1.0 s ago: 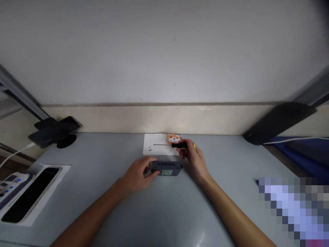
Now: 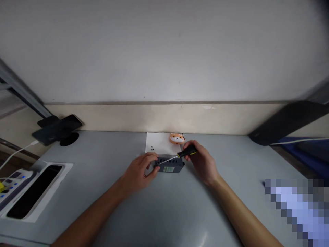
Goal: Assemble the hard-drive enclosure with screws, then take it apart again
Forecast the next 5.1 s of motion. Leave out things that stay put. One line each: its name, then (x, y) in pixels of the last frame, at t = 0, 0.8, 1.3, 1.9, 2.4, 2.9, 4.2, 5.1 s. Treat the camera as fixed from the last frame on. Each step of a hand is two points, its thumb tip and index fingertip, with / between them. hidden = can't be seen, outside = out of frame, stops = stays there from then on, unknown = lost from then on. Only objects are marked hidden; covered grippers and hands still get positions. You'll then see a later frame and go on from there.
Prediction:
dark gray hard-drive enclosure: (169, 165) (169, 165) (169, 165) (168, 165) (169, 165) (168, 165) (161, 166) (163, 167)
black and yellow screwdriver: (186, 152) (185, 153) (185, 152) (184, 151) (184, 151) (184, 151) (176, 149) (196, 151)
small black screw: (153, 149) (153, 149) (153, 149) (153, 149) (153, 149) (153, 149) (154, 148) (170, 167)
left hand: (157, 168)/(158, 161) (156, 168)/(158, 165) (155, 171)/(159, 165) (153, 167)/(157, 163) (155, 166)/(157, 166) (154, 167)/(158, 166) (146, 166)/(149, 166) (158, 170)/(166, 165)
right hand: (193, 141)/(185, 149) (191, 141)/(183, 150) (191, 141)/(184, 149) (191, 140)/(184, 147) (191, 140)/(183, 148) (191, 140)/(183, 148) (181, 144)/(175, 148) (203, 137)/(195, 146)

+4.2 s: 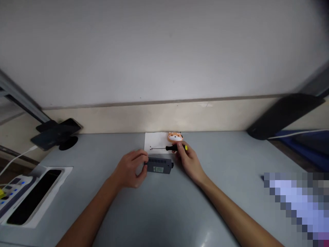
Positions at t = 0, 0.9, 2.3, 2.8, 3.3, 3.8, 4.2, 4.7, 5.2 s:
black and yellow screwdriver: (173, 148) (193, 148) stops
small black screw: (152, 148) (169, 166) hidden hidden hidden hidden hidden hidden hidden
left hand: (145, 166)/(148, 165) (156, 169)/(164, 164) (156, 170)/(167, 165) (158, 169)/(167, 162) (158, 170)/(169, 164) stops
right hand: (178, 143)/(173, 147) (199, 134)/(192, 143) (198, 135)/(190, 144) stops

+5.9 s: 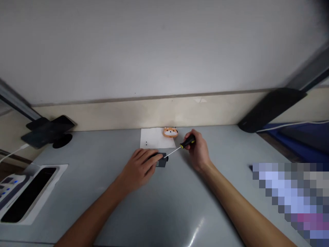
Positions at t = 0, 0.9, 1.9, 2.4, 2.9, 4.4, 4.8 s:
dark gray hard-drive enclosure: (157, 159) (156, 159) (158, 163) (159, 160) (161, 165) (162, 160) (161, 159)
black and yellow screwdriver: (188, 141) (187, 141) (166, 141) (170, 141) (173, 139) (181, 140) (179, 142)
small black screw: (147, 141) (147, 141) (147, 141) (150, 140) (151, 138) (152, 147) (149, 152)
left hand: (154, 163)/(164, 156) (152, 163)/(165, 159) (154, 166)/(162, 158) (155, 159)/(153, 153) (155, 158)/(154, 160) (150, 147)/(151, 160) (144, 147)/(152, 152)
right hand: (192, 130)/(186, 137) (192, 130)/(187, 138) (170, 140)/(165, 138) (174, 136)/(169, 138) (178, 133)/(173, 138) (188, 130)/(183, 136) (183, 133)/(178, 139)

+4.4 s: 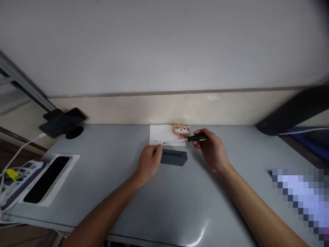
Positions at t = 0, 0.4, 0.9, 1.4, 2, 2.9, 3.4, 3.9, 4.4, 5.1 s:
black and yellow screwdriver: (195, 138) (192, 140) (191, 140) (192, 140) (181, 139) (209, 138) (206, 139) (211, 138) (212, 137) (208, 139)
small black screw: (155, 141) (155, 141) (155, 141) (155, 141) (155, 141) (177, 150) hidden hidden hidden hidden
left hand: (161, 143)/(161, 157) (155, 143)/(163, 149) (158, 151)/(162, 150) (158, 153)/(164, 151) (160, 156)/(164, 155) (163, 157)/(169, 150) (169, 160)/(179, 152) (168, 160)/(180, 154) (167, 161)/(179, 154) (163, 160)/(166, 152)
right hand: (203, 128)/(197, 134) (197, 131)/(192, 137) (196, 132)/(190, 138) (197, 131)/(191, 137) (187, 133)/(181, 137) (214, 128)/(210, 133) (212, 129)/(206, 134) (216, 128)/(211, 133) (219, 128)/(214, 134) (214, 127)/(207, 136)

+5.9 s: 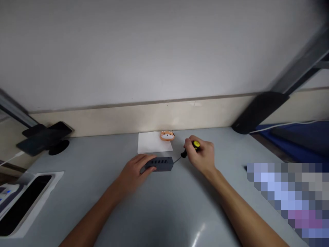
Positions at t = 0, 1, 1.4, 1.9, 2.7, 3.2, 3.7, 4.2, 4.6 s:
black and yellow screwdriver: (188, 151) (195, 145) (197, 144) (195, 164) (181, 171) (179, 170) (168, 178) (173, 176) (173, 173)
left hand: (154, 167)/(158, 157) (151, 170)/(153, 161) (150, 163)/(149, 154) (149, 159)/(149, 154) (151, 161)/(152, 159) (151, 162)/(153, 159) (151, 162)/(152, 158) (148, 160)/(151, 158) (152, 179)/(159, 175)
right hand: (187, 140)/(186, 150) (199, 135)/(194, 142) (202, 134)/(197, 140) (194, 149)/(196, 162) (176, 163)/(185, 175) (176, 159)/(180, 173) (167, 169)/(166, 179) (170, 164)/(175, 177) (172, 162)/(173, 175)

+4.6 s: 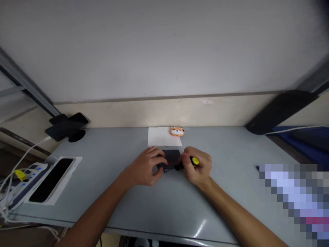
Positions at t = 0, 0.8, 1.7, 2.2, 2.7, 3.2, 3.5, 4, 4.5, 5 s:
dark gray hard-drive enclosure: (170, 159) (170, 159) (170, 159) (170, 159) (170, 159) (170, 160) (168, 162) (162, 166) (151, 168) (152, 168)
black and yellow screwdriver: (184, 164) (193, 156) (192, 150) (193, 149) (193, 149) (192, 149) (193, 147) (193, 148) (180, 146) (179, 147)
left hand: (162, 169)/(169, 166) (169, 168)/(170, 169) (151, 147)/(150, 155) (156, 138)/(157, 138) (153, 140)/(155, 139) (163, 157)/(165, 154) (164, 159)/(166, 152) (157, 155)/(162, 151) (155, 151)/(160, 155) (158, 156)/(163, 157)
right hand: (183, 154)/(183, 166) (198, 143)/(193, 154) (198, 139)/(193, 147) (199, 138)/(193, 147) (199, 139)/(194, 147) (198, 139)/(193, 146) (199, 138)/(194, 145) (197, 138)/(193, 145) (183, 140)/(181, 145) (182, 139)/(179, 144)

